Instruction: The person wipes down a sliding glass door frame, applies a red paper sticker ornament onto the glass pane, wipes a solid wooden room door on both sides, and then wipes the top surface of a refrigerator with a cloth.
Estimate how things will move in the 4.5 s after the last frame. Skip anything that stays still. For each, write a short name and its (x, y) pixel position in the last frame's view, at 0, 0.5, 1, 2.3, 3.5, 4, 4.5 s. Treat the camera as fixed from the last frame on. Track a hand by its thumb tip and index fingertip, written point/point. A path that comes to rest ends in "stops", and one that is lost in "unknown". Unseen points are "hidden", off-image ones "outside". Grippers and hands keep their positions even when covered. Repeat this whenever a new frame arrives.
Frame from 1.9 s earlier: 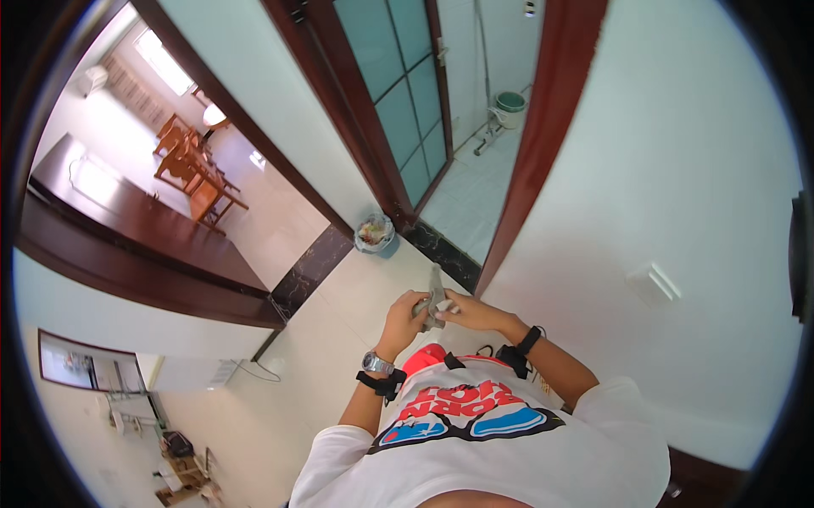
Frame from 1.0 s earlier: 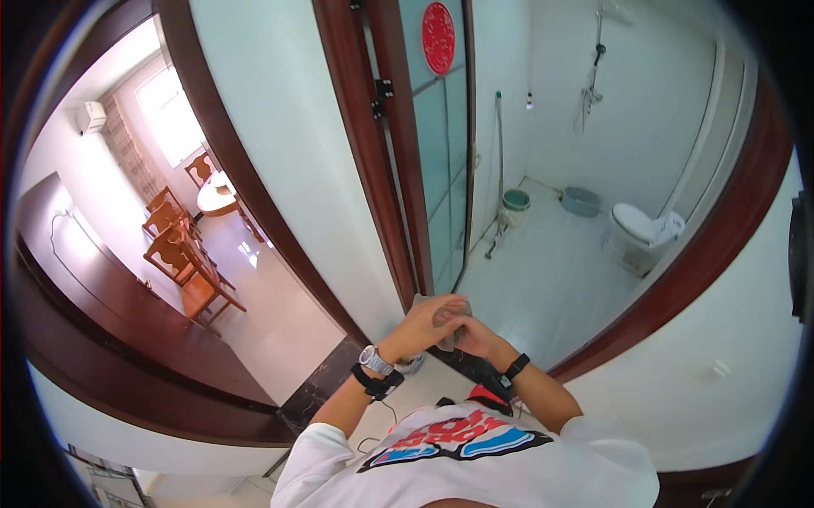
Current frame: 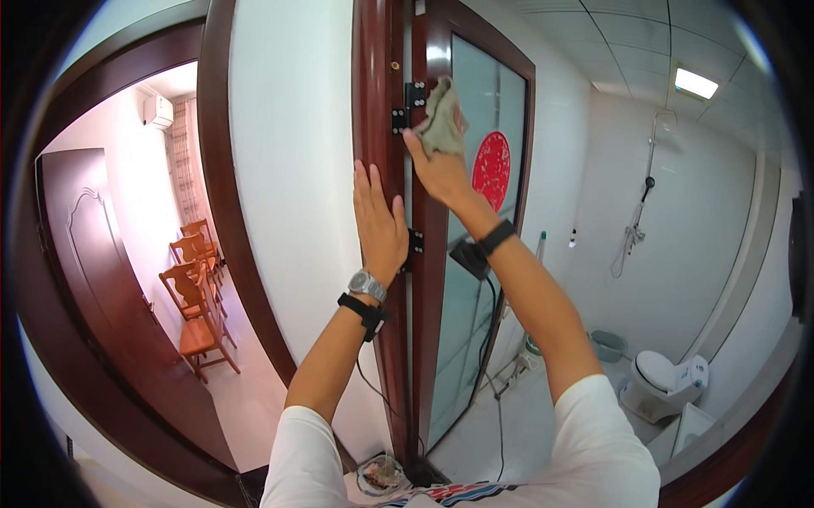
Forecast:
grey-green cleaning cloth: (444, 122) (442, 83) hidden (471, 89) (521, 243) (484, 341) (474, 324)
left hand: (397, 197)/(372, 163) (402, 214)/(379, 176) (397, 220)/(378, 183) (389, 242)/(373, 204) (398, 232)/(376, 205) unknown
right hand: (406, 134)/(427, 110) (405, 97)/(422, 101) (415, 22)/(424, 6) (456, 93)/(461, 73) (522, 217)/(522, 205) (486, 322)/(483, 330) (440, 254)/(441, 237)

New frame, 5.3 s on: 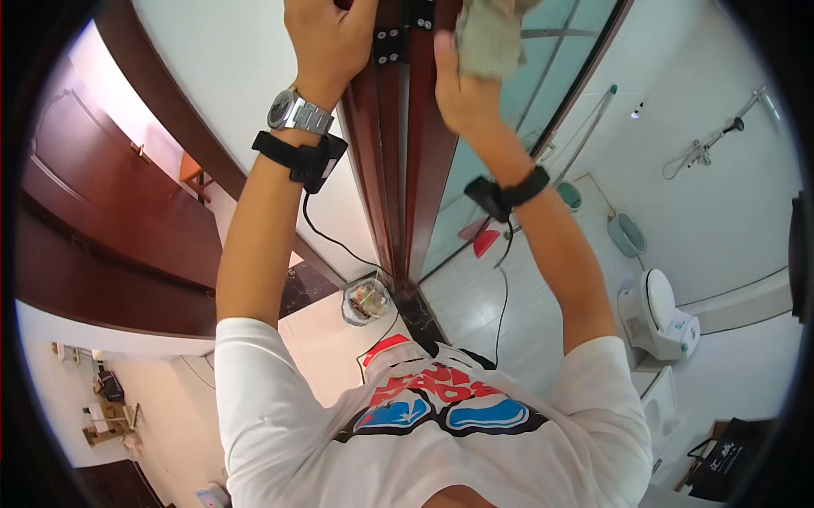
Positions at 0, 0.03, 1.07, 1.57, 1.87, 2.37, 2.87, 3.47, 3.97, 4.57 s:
grey-green cleaning cloth: (490, 36) (489, 49) (417, 148) (420, 148) (419, 273) (503, 287) (547, 247) (596, 219) (573, 225) (499, 244)
right hand: (443, 37)/outside (440, 59)/(475, 14) (424, 153)/(403, 147) (394, 176)/(391, 156) (426, 261)/(427, 250) (508, 283)/(499, 284) (554, 233)/(545, 234) (593, 207)/(590, 210) (566, 226)/(567, 224) (499, 245)/(487, 238)

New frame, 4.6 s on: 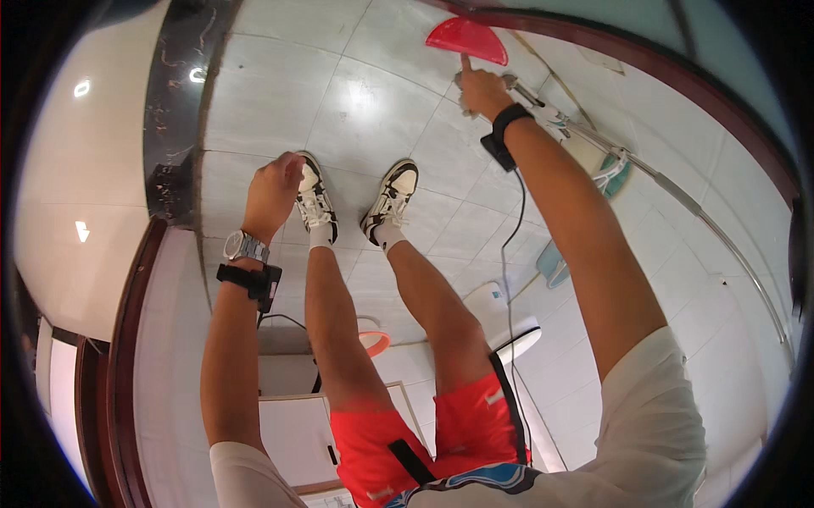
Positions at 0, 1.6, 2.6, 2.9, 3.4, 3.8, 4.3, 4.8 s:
round red paper-cut sticker: (467, 39) (463, 393) hidden hidden hidden hidden hidden hidden

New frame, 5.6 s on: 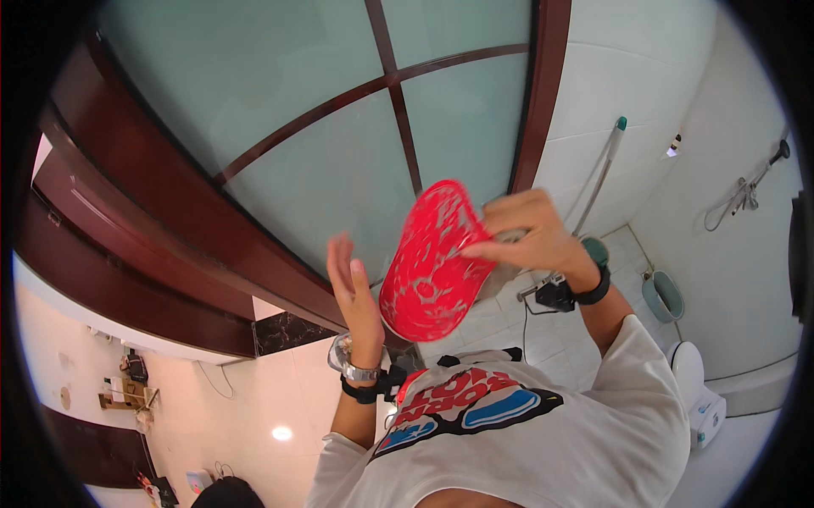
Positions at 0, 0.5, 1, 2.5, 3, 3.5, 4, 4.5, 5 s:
grey-green cleaning cloth: (501, 260) (548, 258) (548, 218) (533, 123) (534, 142) (525, 132) (519, 118) (527, 113) (480, 78)
round red paper-cut sticker: (435, 260) (448, 230) (428, 173) (411, 118) (419, 103) (414, 98) (403, 90) (402, 86) (400, 79)
left hand: (349, 260)/(339, 235) (359, 251)/(356, 226) (328, 168)/(319, 144) (317, 132)/(304, 105) (315, 107)/(299, 85) (319, 108)/(310, 71) (435, 113)/(450, 55) (436, 109)/(446, 50) (428, 103)/(436, 47)
right hand: (468, 259)/(480, 239) (525, 225)/(528, 209) (507, 171)/(508, 171) (478, 34)/(485, 27) (494, 35)/(507, 31) (488, 28)/(505, 9) (472, 31)/(492, 13) (500, 24)/(514, 13) (482, 3)/(484, 7)

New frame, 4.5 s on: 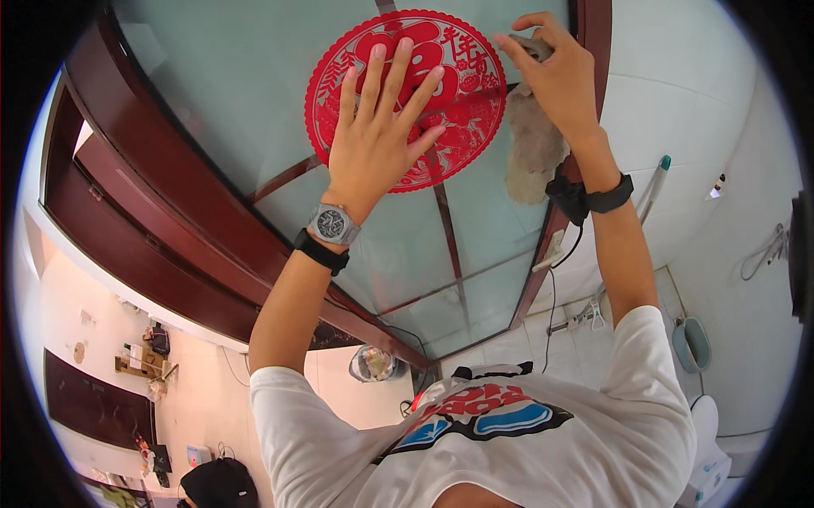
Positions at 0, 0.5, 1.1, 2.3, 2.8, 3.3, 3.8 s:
grey-green cleaning cloth: (532, 130) (476, 92) (453, 98) (423, 111) (445, 123) (471, 117) (373, 119)
round red paper-cut sticker: (406, 102) (401, 95) (388, 100) (396, 95) (402, 94) (407, 92) (396, 90)
left hand: (441, 125)/(444, 66) (436, 119)/(438, 64) (391, 189)/(413, 156) (379, 196)/(400, 164) stops
right hand: (499, 38)/(515, 27) (471, 17)/(478, 21) (439, 26)/(447, 32) (408, 111)/(397, 88) (442, 152)/(421, 119) (482, 123)/(450, 103) (399, 124)/(360, 112)

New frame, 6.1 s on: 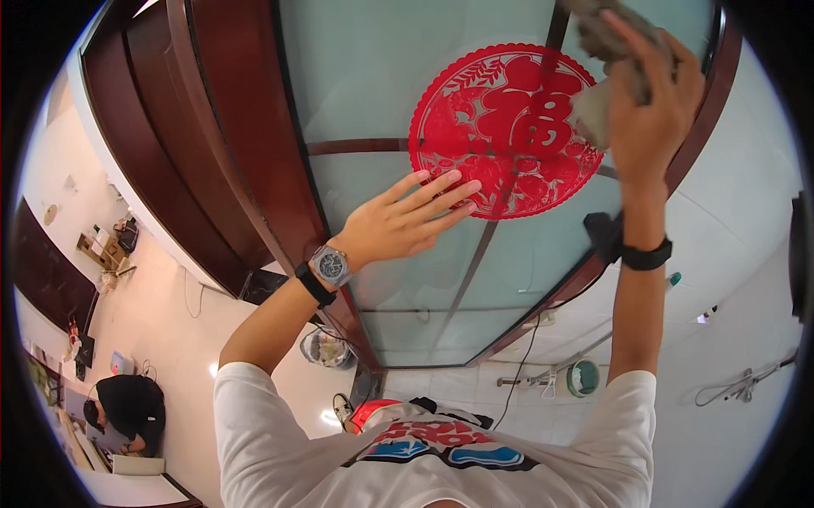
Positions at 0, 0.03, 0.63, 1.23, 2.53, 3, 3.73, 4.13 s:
grey-green cleaning cloth: (608, 61) (590, 58) (630, 106) (600, 243) (585, 210) (605, 174) (606, 183) (578, 294)
round red paper-cut sticker: (507, 131) (506, 132) (509, 130) (501, 128) (506, 192) (521, 184) (521, 162) (525, 166)
left hand: (432, 227)/(471, 202) (433, 226)/(471, 201) (432, 219)/(475, 203) (429, 215)/(473, 202) (406, 222)/(450, 209) (435, 228)/(472, 212) (476, 162)/(506, 139) (469, 167)/(499, 145)
right hand: (596, 67)/(578, 27) (583, 75)/(563, 34) (670, 62)/(658, 31) (606, 240)/(613, 215) (591, 195)/(597, 163) (604, 156)/(608, 122) (614, 174)/(619, 136) (608, 233)/(593, 223)

